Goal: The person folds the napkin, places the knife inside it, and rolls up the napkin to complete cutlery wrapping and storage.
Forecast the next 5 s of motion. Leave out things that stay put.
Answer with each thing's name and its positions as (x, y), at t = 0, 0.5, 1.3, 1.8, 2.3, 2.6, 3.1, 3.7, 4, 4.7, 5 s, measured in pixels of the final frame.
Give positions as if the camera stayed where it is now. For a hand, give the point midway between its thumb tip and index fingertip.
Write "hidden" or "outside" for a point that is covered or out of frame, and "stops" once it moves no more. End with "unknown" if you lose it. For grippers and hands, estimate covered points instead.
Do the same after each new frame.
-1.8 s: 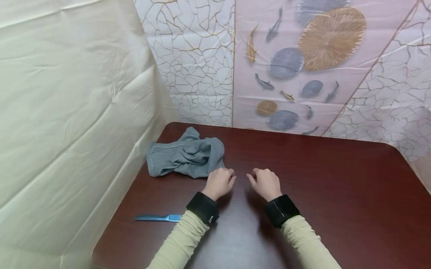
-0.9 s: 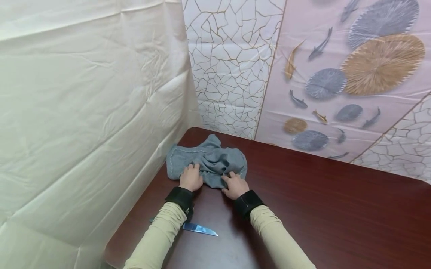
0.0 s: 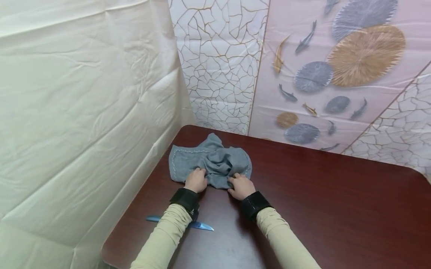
gray cloth napkin: (211, 162) (215, 164) (224, 166) (227, 168) (232, 170) (233, 171) (237, 172) (242, 175) (246, 176) (255, 179) (258, 180)
left hand: (211, 176) (215, 178) (224, 180) (228, 182) (232, 185) (234, 186) (237, 188) (242, 191) (245, 193) (254, 196) (258, 197)
right hand: (232, 184) (236, 186) (245, 190) (249, 193) (253, 196) (255, 197) (259, 200) (264, 203) (268, 205) (278, 209) (282, 210)

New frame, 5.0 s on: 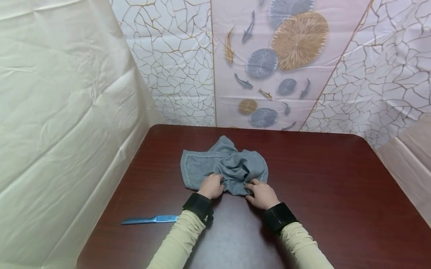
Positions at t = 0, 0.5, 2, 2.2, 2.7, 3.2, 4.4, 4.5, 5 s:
gray cloth napkin: (225, 167) (228, 167) (240, 170) (241, 170) (244, 171) (246, 171) stops
left hand: (227, 183) (231, 182) (243, 186) (244, 186) (248, 188) (249, 188) (247, 157) (248, 157) (247, 160)
right hand: (249, 190) (253, 191) (265, 195) (267, 195) (271, 197) (271, 193) (254, 157) (251, 158) (260, 162)

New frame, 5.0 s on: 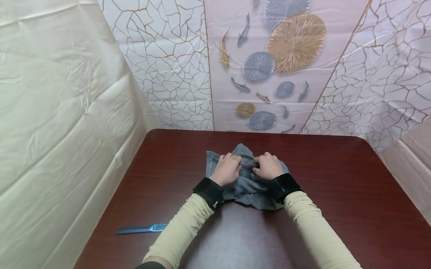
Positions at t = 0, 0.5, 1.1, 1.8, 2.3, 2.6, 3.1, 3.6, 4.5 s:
gray cloth napkin: (246, 179) (249, 181) (248, 185) (244, 192) (243, 196) (244, 201) (244, 201) (244, 201) (256, 200)
left hand: (245, 165) (242, 165) (236, 187) (233, 220) (234, 227) (235, 200) (244, 179) stops
right hand: (258, 167) (271, 165) (268, 188) (264, 225) (259, 232) (262, 199) (259, 187) (269, 189) (331, 211)

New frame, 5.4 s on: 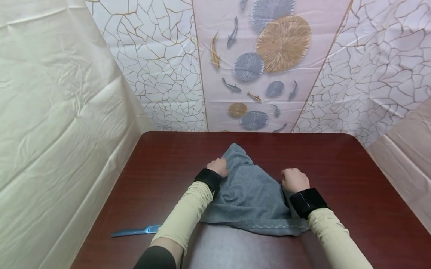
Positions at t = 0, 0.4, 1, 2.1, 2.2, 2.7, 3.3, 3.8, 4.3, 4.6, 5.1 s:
left hand: (230, 166) (231, 169) (217, 167) (204, 168) (204, 173) (208, 187) (198, 190) (189, 186) (203, 170) (212, 165) (216, 163)
right hand: (287, 179) (284, 184) (296, 189) (297, 181) (284, 181) (261, 191) (260, 191) (260, 191) (273, 172) (281, 173) (269, 177)

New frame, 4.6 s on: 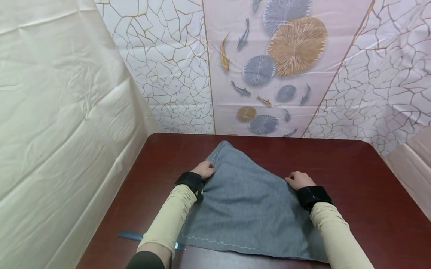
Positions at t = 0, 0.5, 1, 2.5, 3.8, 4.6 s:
gray cloth napkin: (252, 208) (249, 207) (248, 210) (249, 205) (251, 208) (264, 209)
left hand: (219, 169) (223, 168) (229, 171) (216, 162) (237, 179) (237, 178)
right hand: (291, 180) (278, 184) unknown

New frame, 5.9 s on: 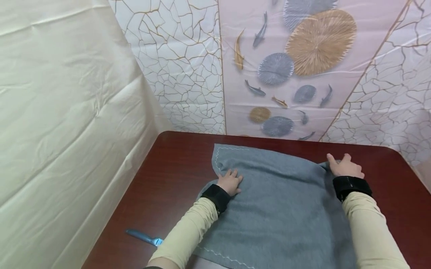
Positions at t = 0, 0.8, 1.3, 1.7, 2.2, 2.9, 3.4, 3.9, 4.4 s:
right hand: (340, 155) (343, 149) (320, 179) (303, 203) (302, 212) (319, 202) (318, 196) (323, 214) (332, 228)

